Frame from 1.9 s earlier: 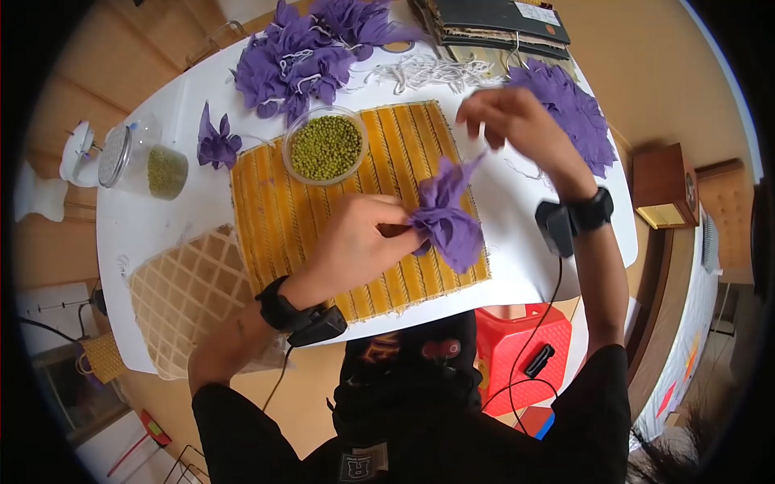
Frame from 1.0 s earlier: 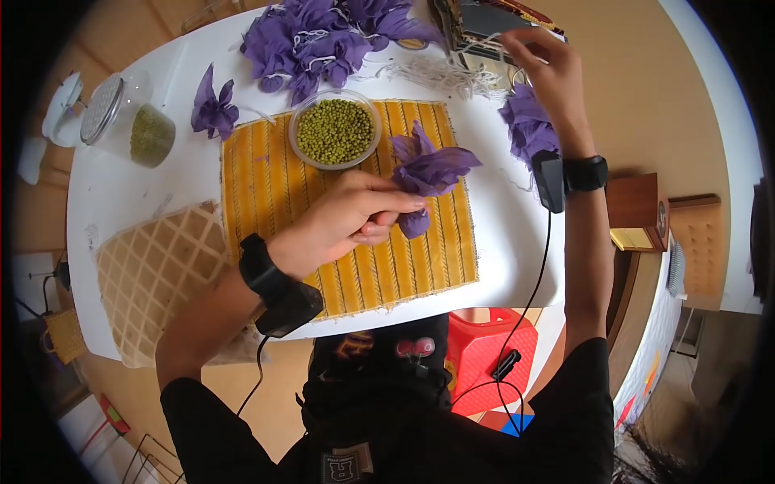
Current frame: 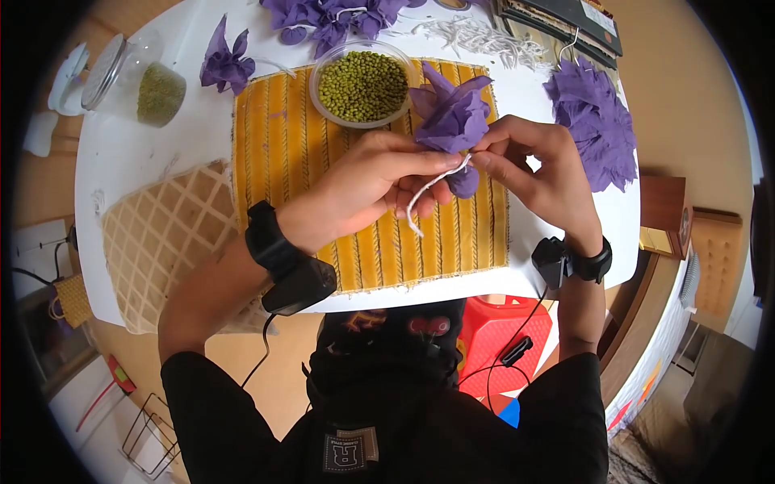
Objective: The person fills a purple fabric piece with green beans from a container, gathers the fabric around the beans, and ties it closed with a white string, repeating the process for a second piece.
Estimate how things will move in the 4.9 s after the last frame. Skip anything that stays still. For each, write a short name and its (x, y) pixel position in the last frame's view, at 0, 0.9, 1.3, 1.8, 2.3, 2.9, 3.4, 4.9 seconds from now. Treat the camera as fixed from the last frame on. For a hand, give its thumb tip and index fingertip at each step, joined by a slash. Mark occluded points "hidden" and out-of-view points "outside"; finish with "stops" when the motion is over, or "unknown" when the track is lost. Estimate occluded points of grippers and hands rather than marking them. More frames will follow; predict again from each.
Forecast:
purple fabric bean pouch: (454, 127) (427, 120) (418, 113) (412, 109) (419, 109) (435, 140) (455, 173) (438, 150)
white string: (430, 185) (436, 163) (431, 159) (428, 152) (462, 139) (496, 161) (502, 149) (471, 168)
left hand: (452, 155)/(456, 178) (428, 145)/(447, 149) (422, 144)/(447, 150) (417, 132)/(444, 146) (420, 142)/(443, 147) (432, 173)/(448, 134) (444, 198)/(456, 167) (427, 173)/(445, 157)
right hand: (479, 159)/(479, 150) (430, 230)/(448, 126) (444, 183)/(443, 159) (434, 201)/(432, 187) (476, 152)/(479, 180) (532, 138)/(530, 183) (519, 125)/(512, 170) (476, 171)/(476, 159)

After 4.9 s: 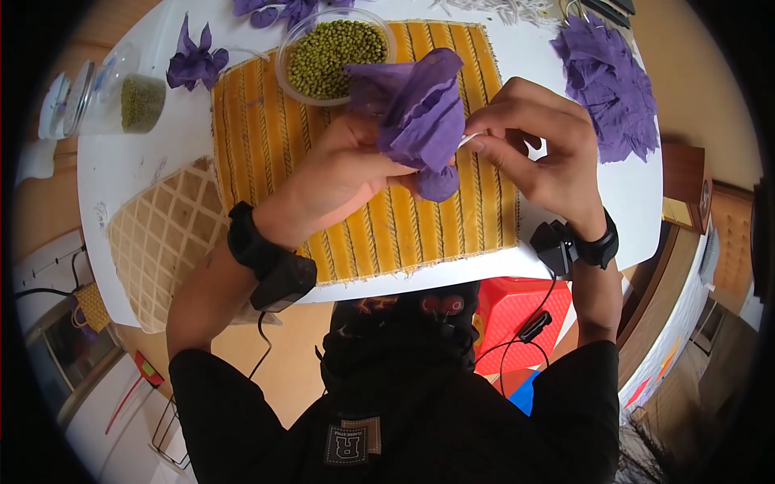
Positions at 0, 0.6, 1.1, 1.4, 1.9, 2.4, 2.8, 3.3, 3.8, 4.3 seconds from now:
white string: (466, 139) hidden hidden hidden (451, 156) (460, 145) (467, 137) (436, 172) (451, 157) (452, 152)
left hand: (412, 150)/(433, 128) (415, 152)/(439, 129) (409, 155)/(434, 115) (416, 149)/(440, 135) (417, 146)/(440, 138) (420, 154)/(442, 147) (414, 150)/(439, 130) (415, 144)/(437, 130) (410, 140)/(436, 127) (418, 143)/(434, 150)
right hand: (472, 143)/(471, 129) (478, 128)/(482, 111) (464, 142)/(462, 122) (452, 160)/(455, 135) (465, 159)/(460, 153) (455, 171)/(462, 173) (472, 152)/(455, 124) (502, 186)/(468, 132) (464, 160)/(466, 146) (460, 157)/(458, 145)

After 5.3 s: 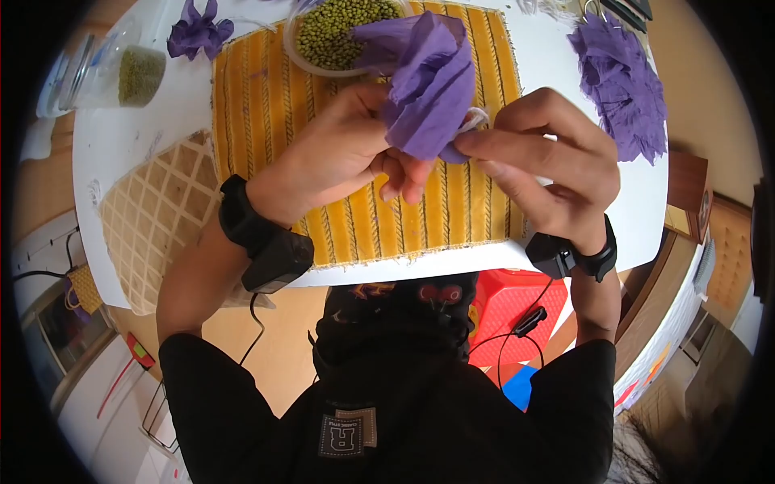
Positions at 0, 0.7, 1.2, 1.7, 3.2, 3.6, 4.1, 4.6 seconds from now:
purple fabric bean pouch: (430, 87) (430, 91) (424, 92) (428, 94) (514, 71) (495, 58) outside outside
white string: (475, 119) (478, 118) (467, 117) (490, 93) (502, 121) hidden hidden hidden
small tied purple pouch: (199, 33) (199, 33) (199, 33) (199, 33) (199, 33) (199, 33) (199, 33) outside
left hand: (421, 111)/(439, 137) (426, 114)/(433, 140) (423, 126)/(423, 134) (428, 123)/(440, 133) (460, 139)/(473, 125) (512, 119)/(522, 105) outside outside
right hand: (487, 160)/(473, 135) (486, 164)/(467, 139) (489, 119)/(475, 111) (528, 82)/(510, 81) (594, 38)/(581, 33) (573, 43)/(563, 32) (574, 49)/(562, 39) (553, 49)/(540, 42)

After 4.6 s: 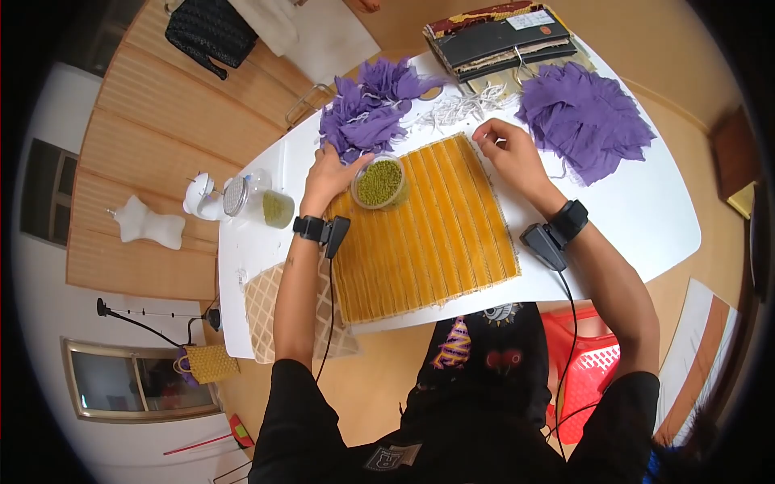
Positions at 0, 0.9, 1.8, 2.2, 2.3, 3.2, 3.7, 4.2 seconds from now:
purple fabric piece: hidden hidden (559, 102) (556, 105) (552, 103) (435, 220) (420, 205) (376, 249)
round plastic tub of green beans: (379, 183) (379, 183) (356, 199) (339, 214) stops
small tied purple pouch: (327, 145) (327, 130) (312, 136) (312, 136) (312, 136) hidden hidden hidden
bunch of tied purple pouches: (366, 116) (357, 106) (353, 125) stops
left hand: (370, 159)/(329, 140) (346, 144)/(313, 120) (362, 218)/(353, 163) (343, 237)/(328, 187) (362, 265)/(366, 224) (415, 237)/(430, 238) (415, 237)/(428, 240) (400, 230)/(424, 229)
right hand: (482, 141)/(478, 140) (480, 144)/(478, 147) (568, 104)/(557, 87) (563, 81)/(566, 77) (561, 70)/(565, 68) (439, 207)/(432, 198) (420, 189)/(418, 176) (357, 232)/(342, 216)

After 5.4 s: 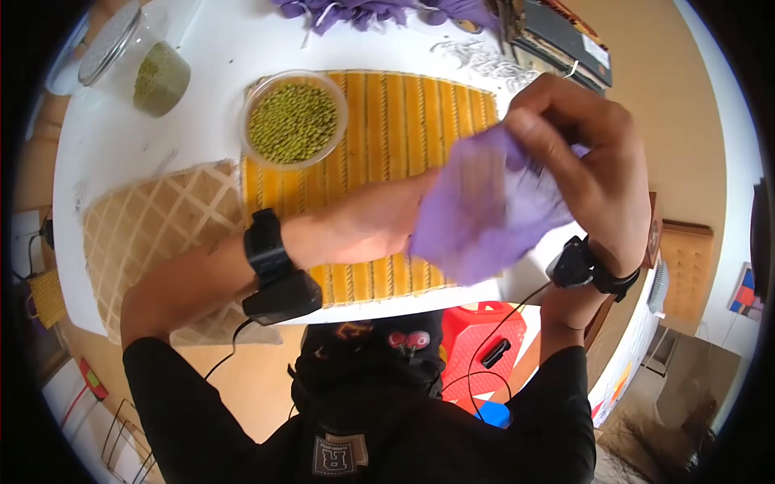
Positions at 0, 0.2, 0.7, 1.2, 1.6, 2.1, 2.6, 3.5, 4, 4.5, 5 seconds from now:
purple fabric piece: (490, 206) (552, 133) (394, 222) (383, 226) (384, 222) (387, 218) (389, 217) (366, 220) (371, 217) (376, 211) (376, 211)
left hand: (434, 168)/(470, 200) (441, 180)/(471, 216) (409, 160)/(465, 224) (416, 155)/(467, 213) (411, 142)/(473, 205) (414, 161)/(473, 200) (419, 182)/(467, 201) (398, 147)/(442, 191) (394, 141)/(441, 189) (402, 140)/(447, 196) (400, 150)/(434, 194)
right hand: (518, 126)/(525, 135) (581, 93)/(580, 104) (463, 189)/(462, 175) (296, 119)/(274, 106) (291, 131)/(274, 118) (292, 115)/(282, 101) (296, 131)/(296, 122) (402, 202)/(399, 199) (419, 203)/(391, 201) (433, 208)/(407, 195) (440, 238)/(439, 228)

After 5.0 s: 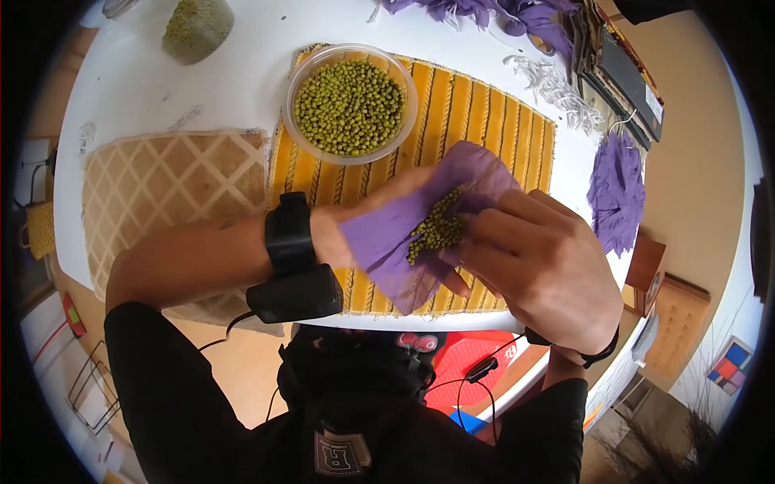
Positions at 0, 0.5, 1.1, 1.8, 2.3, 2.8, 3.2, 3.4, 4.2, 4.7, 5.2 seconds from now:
purple fabric piece: (427, 227) (437, 231) (419, 256) (418, 244) (461, 224) (475, 232) (486, 241) (487, 240) (468, 239) (486, 242) (464, 230)
left hand: (469, 168)/(490, 222) (477, 168)/(508, 231) (477, 178)/(500, 233) (478, 207)/(496, 238) (466, 191)/(488, 213) (481, 196)/(504, 236) (485, 208)/(491, 253) (489, 222)/(491, 255) (477, 255)/(472, 268) (482, 246)/(465, 261) (478, 236)/(456, 258)
right hand: (489, 272)/(492, 263) (506, 284)/(510, 271) (460, 236)/(438, 204) (462, 255)/(444, 228) (395, 291)/(392, 261) (502, 247)/(511, 227) (520, 239)/(511, 207) (514, 253)/(513, 195) (498, 230)/(507, 219) (511, 247)/(500, 193) (497, 255)/(465, 237)

